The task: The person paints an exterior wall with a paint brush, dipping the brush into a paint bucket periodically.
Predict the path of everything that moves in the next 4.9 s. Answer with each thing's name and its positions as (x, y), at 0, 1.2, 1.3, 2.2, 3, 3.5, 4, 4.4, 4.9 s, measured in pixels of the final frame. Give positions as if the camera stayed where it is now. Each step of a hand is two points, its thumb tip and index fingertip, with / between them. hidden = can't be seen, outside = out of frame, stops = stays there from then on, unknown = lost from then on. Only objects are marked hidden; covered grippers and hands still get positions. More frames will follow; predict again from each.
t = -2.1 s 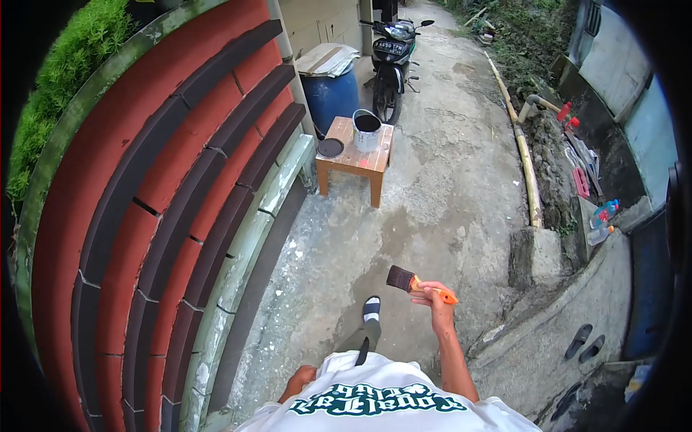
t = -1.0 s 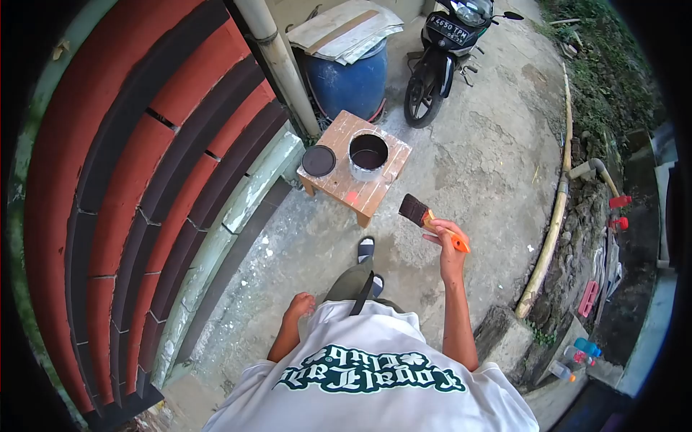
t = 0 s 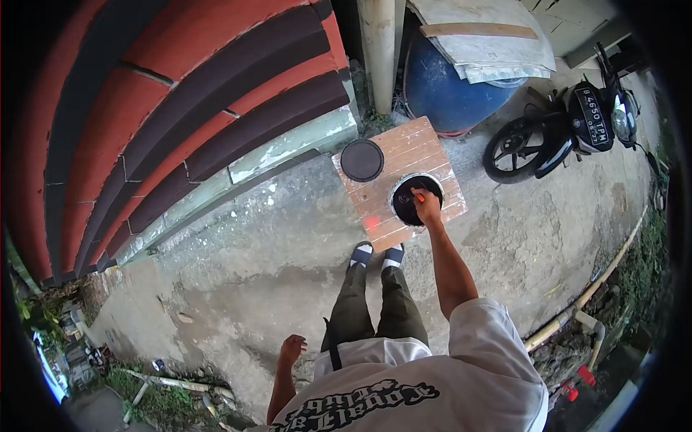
paint brush with orange handle: (417, 198) (440, 213) (441, 212) (247, 263) (126, 311) (106, 298) (100, 291) (98, 288) (98, 270)
left hand: (301, 338)/(304, 339) (302, 327)/(307, 324) (301, 331)/(306, 329) (277, 362)/(283, 358) (265, 377)/(268, 374) (232, 365)/(235, 362) (216, 363)/(219, 362) (147, 349)/(148, 347) (152, 347)/(155, 347)
right hand: (415, 198)/(414, 190) (455, 213)/(447, 209) (456, 214)/(447, 209) (256, 271)/(253, 252) (123, 312)/(122, 304) (104, 298)/(105, 294) (97, 290)/(98, 288) (97, 289)/(97, 286) (98, 271)/(97, 269)

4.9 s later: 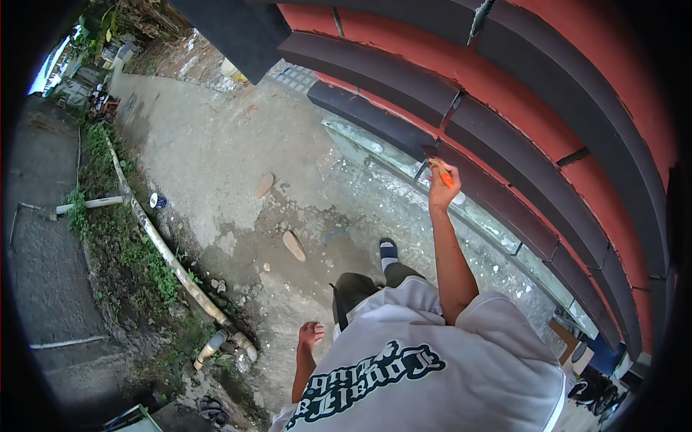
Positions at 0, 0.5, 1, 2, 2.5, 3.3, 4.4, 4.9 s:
paint brush with orange handle: (439, 166) (420, 146) (413, 141) (417, 143) (391, 125) (338, 98) (311, 87) (380, 120)
left hand: (316, 324)/(319, 325) (272, 251)/(275, 252) (254, 185)/(256, 188) (259, 183)/(262, 186) (249, 174)/(252, 178) (237, 164)/(239, 168) (234, 161)/(236, 165) (249, 163)/(251, 167)
right hand: (435, 165)/(440, 163) (418, 145)/(422, 147) (414, 136)/(416, 141) (416, 136)/(419, 141) (388, 120)/(391, 126) (338, 93)/(339, 99) (309, 83)/(312, 86) (378, 113)/(381, 118)

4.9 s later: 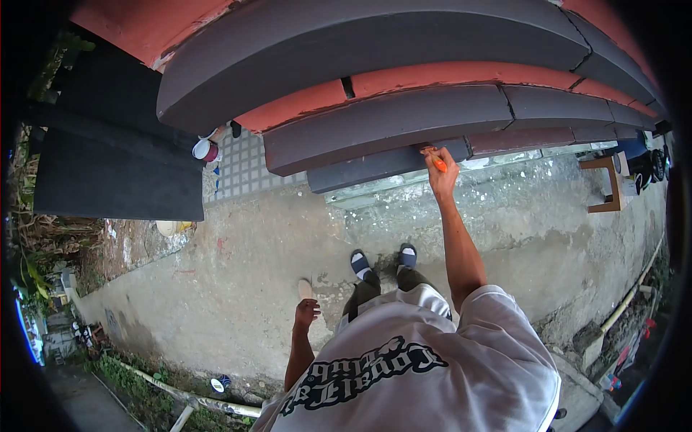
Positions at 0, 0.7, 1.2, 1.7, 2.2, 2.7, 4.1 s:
paint brush with orange handle: (436, 159) (486, 148) (485, 137) (427, 150) (478, 138) (446, 144) (457, 153)
left hand: (314, 300)/(317, 301) (331, 303)/(335, 304) (337, 295)/(341, 295) (344, 306)/(348, 307) (338, 300)/(341, 300) (333, 297)/(337, 296) (339, 302)/(344, 302)
right hand: (428, 154)/(434, 157) (481, 142)/(483, 143) (480, 135)/(483, 134) (423, 152)/(425, 147) (475, 138)/(478, 134) (439, 139)/(442, 140) (453, 154)/(456, 151)

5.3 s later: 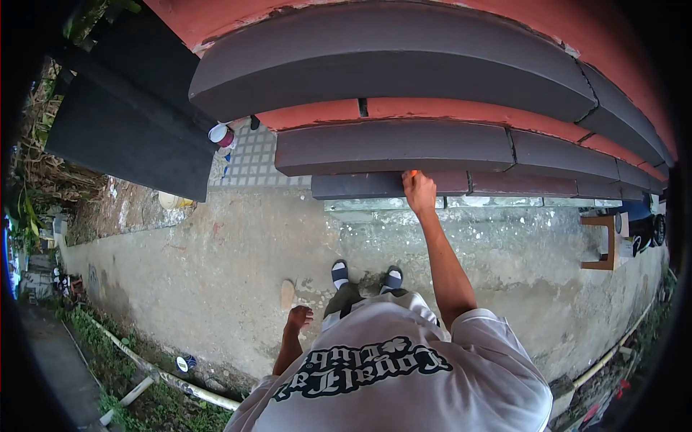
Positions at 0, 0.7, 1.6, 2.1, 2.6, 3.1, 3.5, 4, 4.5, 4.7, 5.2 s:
paint brush with orange handle: (411, 176) (354, 179) (369, 177) (323, 180) (367, 178) (346, 177) (290, 177) (289, 175) (299, 185) (344, 181) (314, 190)
left hand: (306, 307)/(311, 310) (281, 290)/(289, 294) (267, 284)/(271, 286) (268, 290)/(272, 292) (267, 291)/(271, 294) (261, 294)/(266, 296) (269, 303)/(274, 305) (263, 304)/(270, 306) (267, 301)/(274, 303) (263, 294)/(269, 296) (267, 289)/(272, 291)
right hand: (407, 177)/(411, 175) (345, 178)/(350, 177) (354, 172)/(364, 173) (322, 176)/(327, 171) (363, 173)/(369, 173) (335, 169)/(343, 172) (284, 177)/(288, 173) (285, 176)/(288, 172) (291, 184)/(297, 183) (336, 181)/(340, 179) (307, 188)/(313, 188)

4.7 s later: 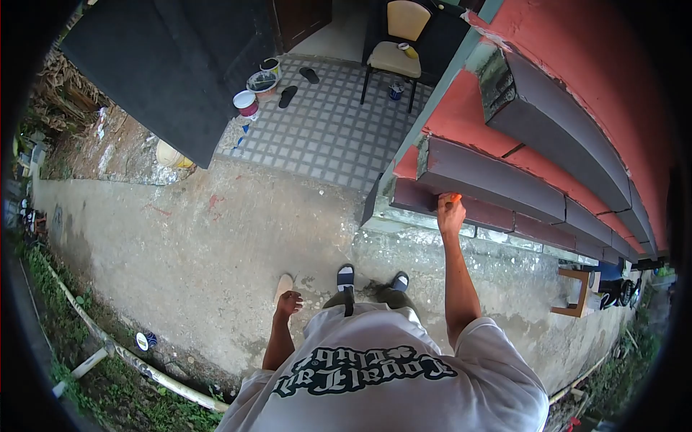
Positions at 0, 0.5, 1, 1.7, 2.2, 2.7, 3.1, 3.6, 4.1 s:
paint brush with orange handle: (449, 200) (420, 199) (418, 200) (428, 198) (499, 214) (472, 203) (517, 219) (511, 225) (484, 207)
left hand: (296, 291)/(300, 295) (302, 287)/(305, 290) (306, 292)/(308, 295) (322, 296)/(324, 298) (327, 309)/(330, 311) (347, 310)/(348, 310) (349, 319)/(350, 320) (341, 313)/(342, 316) (351, 317)/(349, 319)
right hand: (441, 197)/(444, 197) (414, 196)/(418, 197) (414, 198)/(418, 198) (420, 197)/(424, 196) (496, 214)/(501, 209) (463, 199)/(463, 200) (516, 217)/(520, 213) (508, 221)/(509, 221) (480, 207)/(482, 205)

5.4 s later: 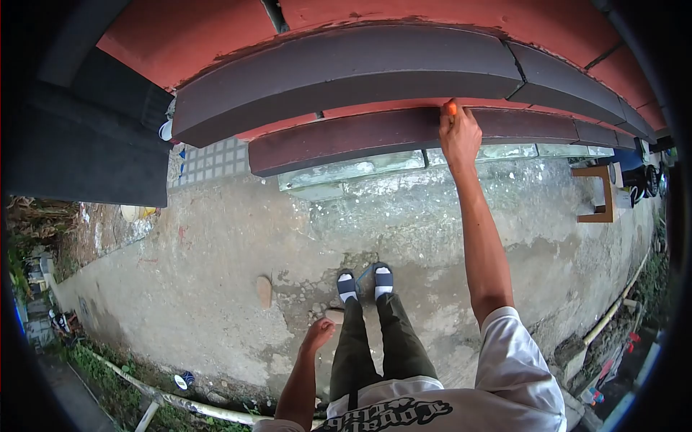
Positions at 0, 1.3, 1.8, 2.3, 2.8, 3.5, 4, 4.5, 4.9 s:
paint brush with orange handle: (451, 111) (468, 125) (339, 122) (410, 115) (355, 114) (233, 145) (306, 141) (301, 136) (461, 121)
left hand: (333, 325)/(333, 325) (328, 334)/(329, 334) (329, 335)/(331, 335) (325, 340)/(327, 340) (308, 341)/(311, 341) (293, 350)/(296, 349) (291, 349)/(294, 349) (288, 346)/(290, 345) (294, 345)/(297, 344)
right hand: (443, 111)/(448, 108) (456, 122)/(460, 125) (327, 127)/(334, 128) (406, 119)/(407, 105) (340, 114)/(351, 117) (225, 147)/(233, 143) (307, 143)/(305, 131) (288, 140)/(298, 140) (452, 122)/(459, 119)

